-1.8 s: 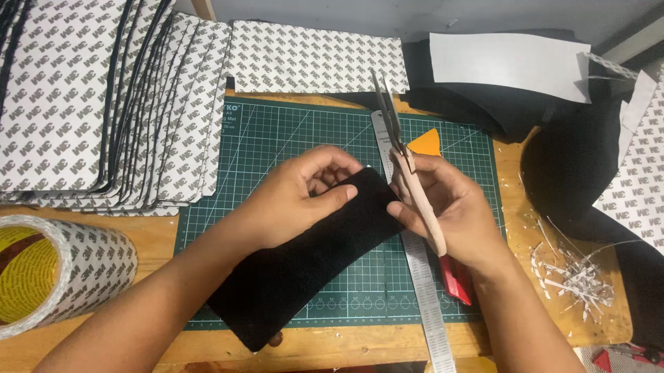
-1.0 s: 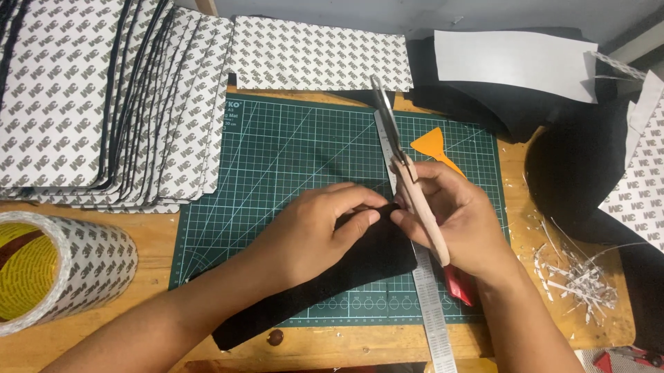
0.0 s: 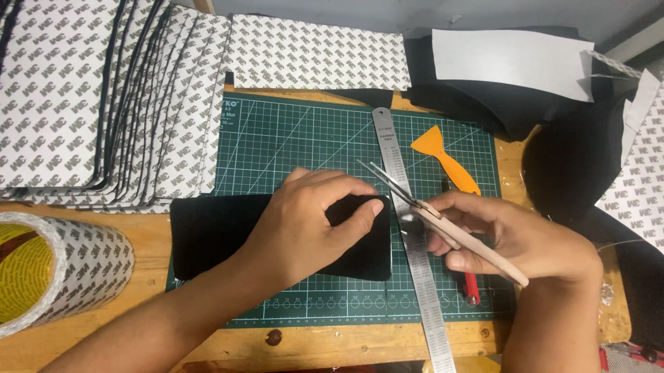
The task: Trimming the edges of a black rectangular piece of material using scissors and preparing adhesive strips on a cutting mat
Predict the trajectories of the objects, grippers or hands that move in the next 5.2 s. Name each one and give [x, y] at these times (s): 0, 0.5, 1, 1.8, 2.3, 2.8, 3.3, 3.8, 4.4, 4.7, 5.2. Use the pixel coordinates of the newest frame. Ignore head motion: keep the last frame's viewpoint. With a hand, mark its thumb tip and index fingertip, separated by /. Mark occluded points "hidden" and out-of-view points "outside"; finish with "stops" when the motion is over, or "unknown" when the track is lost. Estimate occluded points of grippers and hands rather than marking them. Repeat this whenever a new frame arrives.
black rectangular piece of material: [280, 237] [281, 236] [279, 236] [277, 236] [275, 235] [281, 227] [318, 241] [336, 221] [365, 207] [360, 208] [331, 165]
scissors with pale pink handles: [423, 210] [415, 215] [414, 214] [411, 213] [409, 210] [420, 166] [425, 151] [424, 143] [442, 138] [436, 140] [398, 160]
left hand: [376, 208]/[374, 203] [376, 209]/[371, 202] [375, 208]/[370, 202] [372, 206]/[369, 205] [371, 203]/[366, 203] [357, 183]/[361, 172] [336, 154]/[337, 151] [318, 138]/[316, 131] [354, 177]/[356, 151] [358, 181]/[362, 166] [325, 140]/[321, 110]
right hand: [446, 267]/[422, 228] [434, 269]/[410, 234] [433, 266]/[414, 234] [430, 263]/[412, 229] [430, 259]/[414, 226] [413, 229]/[409, 186] [407, 212]/[425, 190] [402, 203]/[411, 179] [410, 194]/[422, 162] [405, 195]/[419, 162] [394, 211]/[393, 193]

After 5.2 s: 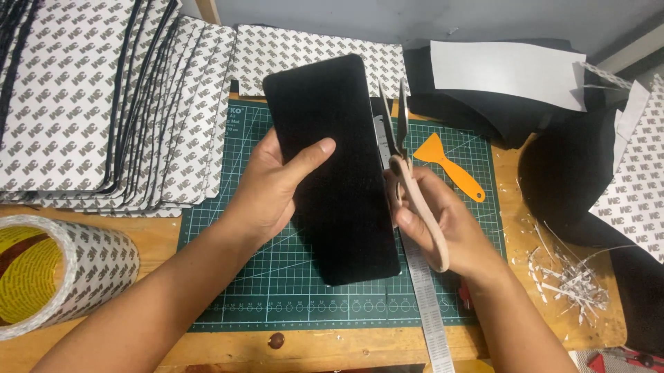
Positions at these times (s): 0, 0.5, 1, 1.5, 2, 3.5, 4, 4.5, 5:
black rectangular piece of material: [334, 171] [329, 154] [333, 128] [359, 175] [327, 205] [300, 235] stops
scissors with pale pink handles: [399, 166] [408, 158] [448, 135] [451, 136] [403, 175] [420, 196] [424, 218] [420, 216] [417, 215]
left hand: [329, 146]/[324, 118] [313, 131]/[303, 99] [306, 136]/[309, 91] [373, 214]/[359, 250] [385, 232]/[385, 186] [375, 209]/[374, 196] [377, 212]/[382, 194] [376, 208]/[377, 195] [376, 206]/[375, 193]
right hand: [395, 216]/[394, 198] [406, 209]/[391, 175] [419, 190]/[427, 155] [428, 189]/[440, 162] [399, 229]/[399, 189] [436, 250]/[414, 208] [450, 273]/[421, 238] [439, 272]/[418, 235] [437, 269]/[416, 231]

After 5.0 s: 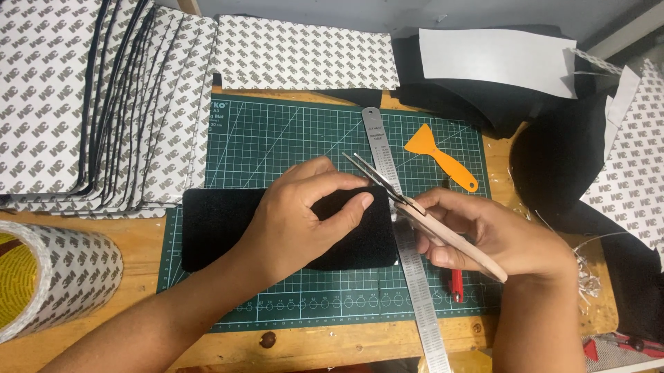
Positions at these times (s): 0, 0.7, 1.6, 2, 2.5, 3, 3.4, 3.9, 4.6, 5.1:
black rectangular piece of material: [288, 229] [287, 229] [288, 228] [323, 240] [332, 267] [321, 244] stops
scissors with pale pink handles: [409, 207] [409, 207] [426, 165] [437, 143] [418, 144] [403, 168] [399, 173] stops
left hand: [367, 199]/[365, 185] [366, 202]/[366, 189] [362, 196]/[365, 184] [329, 158]/[328, 157] [360, 199]/[367, 203] [341, 166]/[343, 165] [339, 164]/[339, 167] [342, 166]/[345, 167] [343, 167]/[343, 173] [344, 167]/[348, 174]
right hand: [429, 261]/[408, 223] [427, 257]/[410, 225] [437, 219]/[428, 192] [410, 208]/[409, 155] [399, 201]/[404, 159] [417, 220]/[395, 189] [411, 227]/[394, 189] [406, 228]/[391, 187] [407, 225]/[394, 189] [408, 223]/[397, 188]

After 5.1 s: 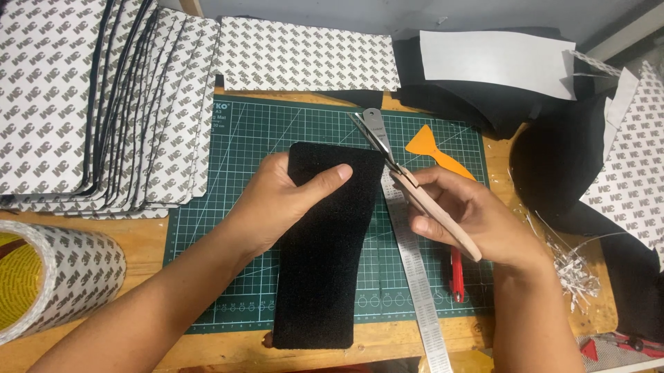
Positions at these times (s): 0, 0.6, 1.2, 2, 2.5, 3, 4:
scissors with pale pink handles: [403, 177] [405, 177] [410, 175] [402, 171] [387, 174] [371, 180] [355, 187]
left hand: [347, 170]/[351, 177] [346, 170]/[347, 177] [345, 173]/[353, 172] [327, 160]/[324, 148] [335, 174]/[348, 172] [349, 176]/[345, 177] [323, 176]/[327, 180]
right hand: [411, 226]/[400, 190] [416, 225]/[406, 188] [422, 229]/[405, 190] [399, 221]/[408, 163] [411, 198]/[410, 152] [409, 196]/[393, 154] [385, 202]/[381, 162]

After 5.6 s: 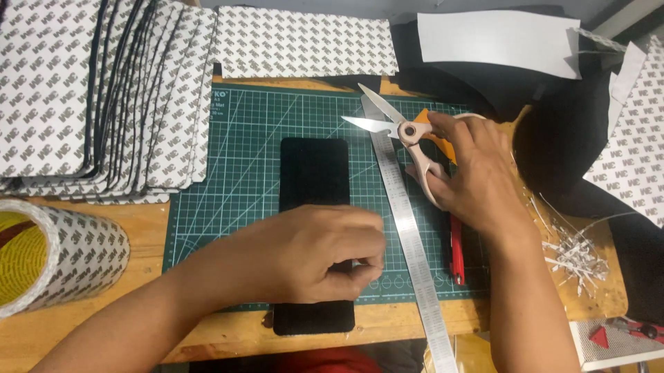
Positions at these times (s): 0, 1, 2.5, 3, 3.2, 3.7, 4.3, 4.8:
black rectangular piece of material: [314, 230] [314, 230] [320, 235] [287, 246] [298, 223] [339, 209] [322, 222] [321, 244]
scissors with pale pink handles: [410, 132] [407, 133] [398, 139] [401, 136] [414, 126] [455, 100] [428, 118] [412, 137]
right hand: [421, 169]/[431, 117] [410, 175]/[425, 121] [413, 177]/[419, 126] [415, 172]/[420, 123] [415, 166]/[431, 115] [440, 153]/[443, 127] [405, 172]/[411, 132] [389, 187]/[401, 141]

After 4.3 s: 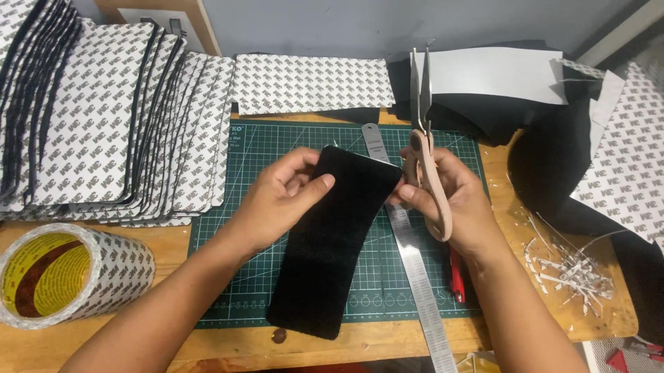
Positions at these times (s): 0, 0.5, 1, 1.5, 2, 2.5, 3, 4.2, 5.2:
black rectangular piece of material: [327, 240] [327, 261] [311, 273] [289, 276] [284, 279] [277, 273] stops
scissors with pale pink handles: [419, 144] [406, 161] [405, 165] [384, 182] [382, 194] [387, 222] [381, 223] stops
left hand: [332, 183]/[333, 164] [338, 200]/[338, 179] [337, 204]/[343, 198] [332, 208]/[328, 206] [332, 213]/[337, 208] [326, 212]/[327, 214] [327, 209]/[328, 213] [327, 207]/[326, 213] [325, 203]/[323, 211]
right hand: [400, 193]/[405, 156] [386, 206]/[396, 165] [387, 213]/[393, 174] [376, 225]/[380, 184] [384, 246]/[377, 206] [409, 269]/[384, 227] [403, 271]/[381, 233] [404, 272]/[381, 236] [397, 266]/[380, 237]

